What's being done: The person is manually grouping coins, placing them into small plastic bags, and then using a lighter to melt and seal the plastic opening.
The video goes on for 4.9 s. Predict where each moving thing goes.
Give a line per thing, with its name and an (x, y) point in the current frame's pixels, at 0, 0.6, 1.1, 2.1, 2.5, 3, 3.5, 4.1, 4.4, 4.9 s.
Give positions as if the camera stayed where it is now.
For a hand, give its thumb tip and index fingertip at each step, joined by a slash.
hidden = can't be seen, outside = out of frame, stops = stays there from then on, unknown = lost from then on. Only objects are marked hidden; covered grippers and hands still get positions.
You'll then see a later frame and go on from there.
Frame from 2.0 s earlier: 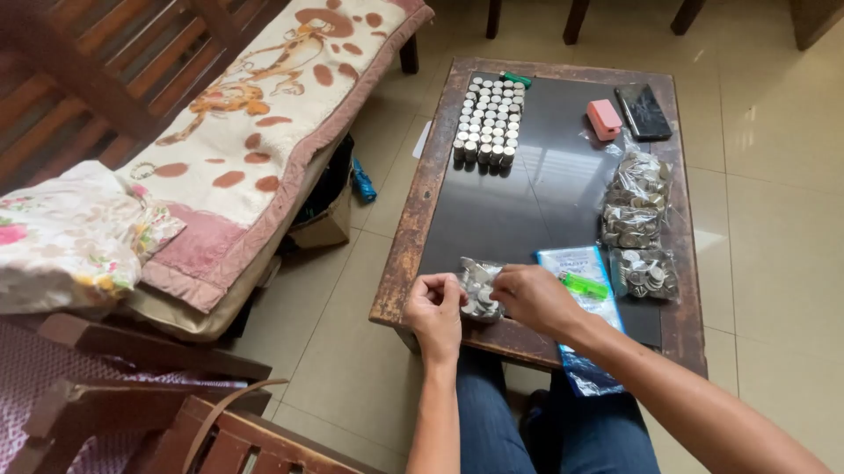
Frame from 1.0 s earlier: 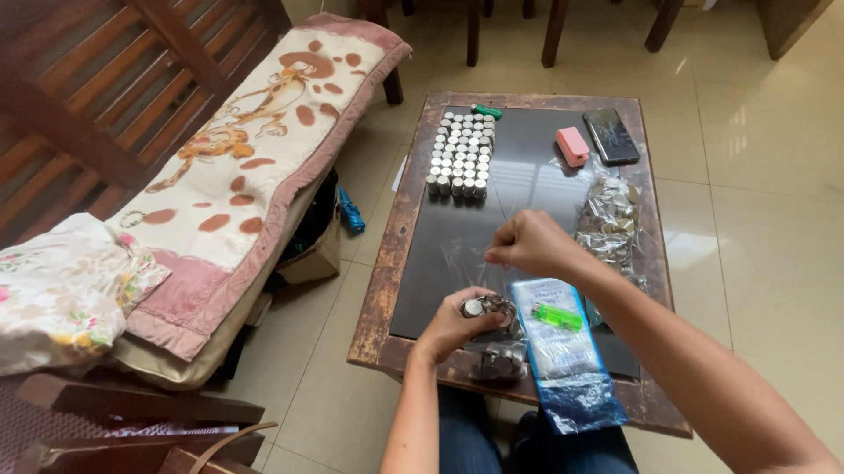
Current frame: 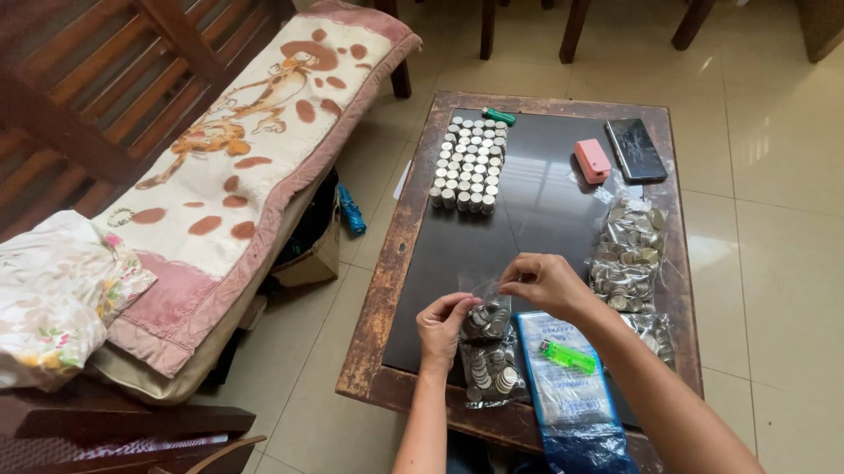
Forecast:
left hand: (474, 297)/(472, 292) (468, 319)/(469, 317) (461, 322)/(461, 321) (457, 310)/(461, 311) (455, 309)/(457, 310) (458, 313)/(462, 315) (454, 312)/(458, 312) (453, 329)/(447, 309) (447, 326)/(456, 318) (462, 333)/(459, 317)
right hand: (502, 290)/(501, 287) (509, 316)/(509, 313) (516, 311)/(518, 312) (502, 312)/(508, 291) (510, 302)/(513, 292) (511, 306)/(519, 290) (499, 321)/(498, 312) (503, 318)/(498, 307) stops

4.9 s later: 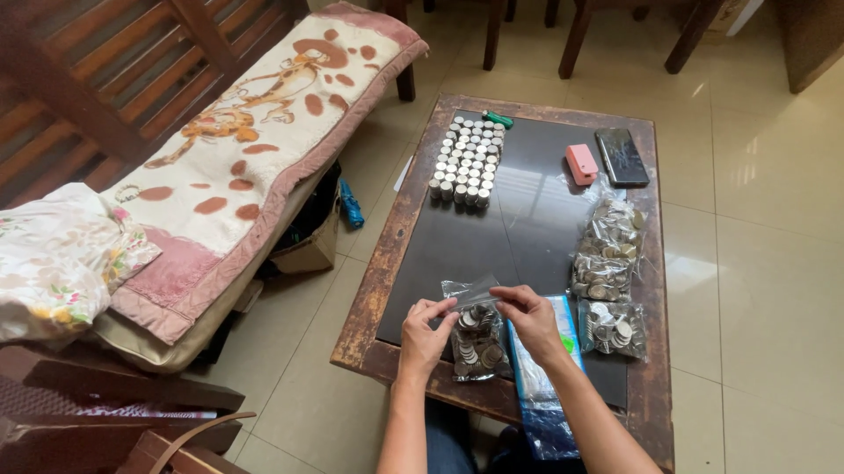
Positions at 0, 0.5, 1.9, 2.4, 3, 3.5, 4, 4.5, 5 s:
clear plastic bag of coins: (477, 334) (479, 338) (480, 343) (482, 341) (479, 348) (479, 349) (475, 341) (479, 350) (480, 352)
left hand: (458, 315)/(455, 299) (457, 316)/(455, 309) (472, 312)/(472, 310) (473, 310)/(473, 310) (467, 312)/(468, 309) (472, 317)/(467, 316) (444, 322)/(439, 322) (488, 322)/(481, 298) (480, 316)/(475, 308)
right hand: (496, 305)/(491, 289) (500, 303)/(492, 296) (487, 311)/(488, 310) (522, 308)/(518, 307) (480, 311)/(479, 312) (481, 311)/(478, 313) (479, 309)/(477, 311) (482, 307)/(481, 308) (482, 305)/(483, 304)

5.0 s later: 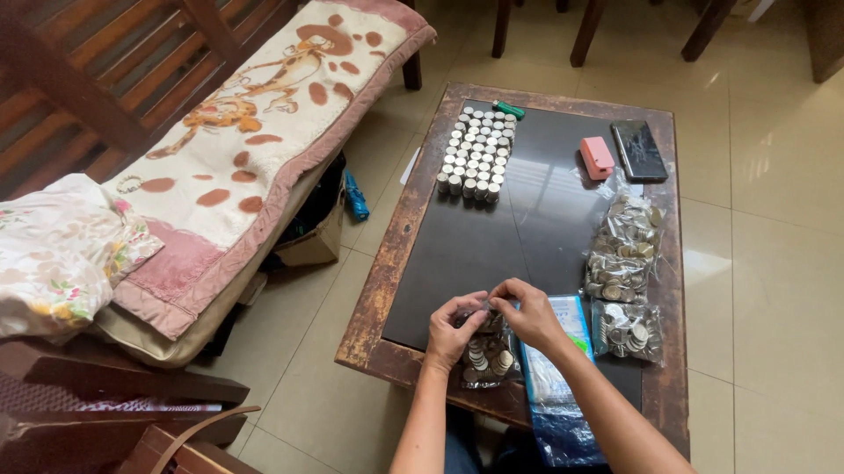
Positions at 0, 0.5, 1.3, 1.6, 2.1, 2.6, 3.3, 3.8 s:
clear plastic bag of coins: (488, 348) (489, 345) (491, 343) (491, 339) (491, 343) (470, 346) (478, 343) (469, 351)
bright green lighter: (578, 345) (578, 345) (578, 345) (552, 335) (527, 296) (525, 314) (543, 323) (521, 340)
left hand: (489, 311)/(484, 303) (476, 303)/(477, 305) (461, 305)/(466, 313) (460, 304)/(464, 309) (460, 303)/(467, 310) (467, 289)/(468, 298) (483, 289)/(486, 288) (465, 299)/(467, 305)
right hand: (491, 300)/(491, 299) (500, 307)/(498, 298) (530, 304)/(527, 297) (555, 347)/(552, 333) (502, 312)/(508, 307) (498, 326)/(504, 334) (512, 328)/(513, 337) (500, 342)/(499, 348)

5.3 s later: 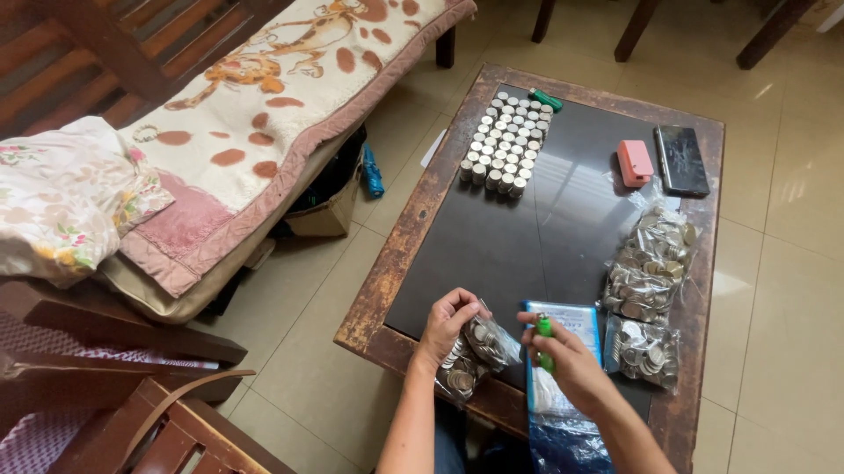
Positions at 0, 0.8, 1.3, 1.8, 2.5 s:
bright green lighter: (545, 341) (514, 302) (497, 301) (497, 303) (505, 313)
right hand: (536, 337)/(519, 319) (502, 283)/(507, 313) (496, 282)/(501, 310) (496, 286)/(497, 311) (503, 299)/(506, 324)

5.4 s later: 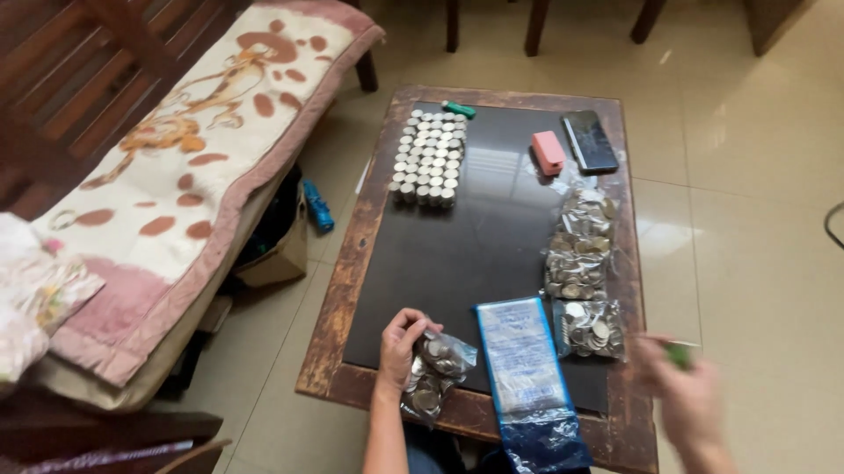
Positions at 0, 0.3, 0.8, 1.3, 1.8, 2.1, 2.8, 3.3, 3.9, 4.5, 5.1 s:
bright green lighter: (678, 354) (482, 356) (496, 354) (504, 356) (492, 341) (498, 339) (487, 336) (480, 332) (478, 333) (489, 342) (493, 345)
right hand: (648, 350)/(648, 349) (463, 360)/(469, 349) (473, 358)/(473, 365) (476, 354)/(478, 358) (484, 320)/(486, 349) (473, 348)/(479, 349) (474, 315)/(486, 345) (473, 318)/(484, 344) (471, 321)/(483, 345) (482, 326)/(492, 351) (486, 330)/(498, 354)

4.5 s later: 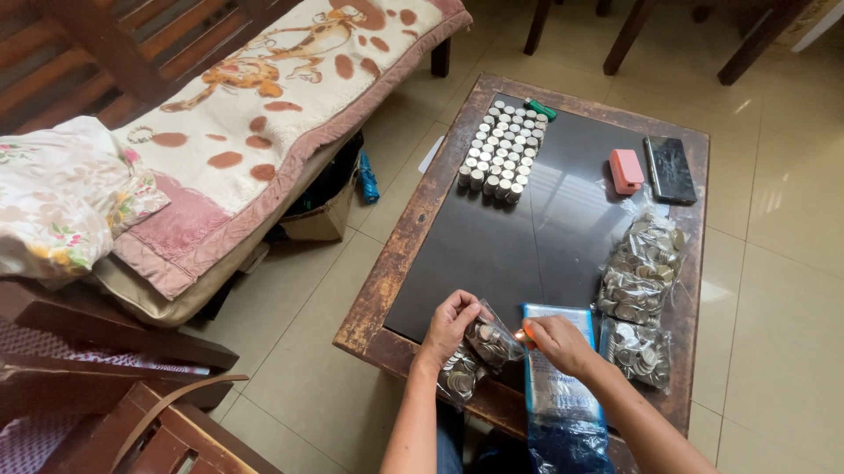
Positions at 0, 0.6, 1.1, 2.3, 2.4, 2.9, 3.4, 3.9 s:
bright green lighter: (530, 338) (534, 342) (534, 345) (547, 348) (558, 347) (541, 334) (497, 293) (501, 305)
right hand: (527, 321)/(531, 348) (530, 326)/(536, 352) (531, 328)/(537, 355) (525, 351)/(535, 361) (536, 345)/(534, 347) (515, 338)/(516, 330) (483, 303)/(492, 308) (488, 280)/(494, 309)

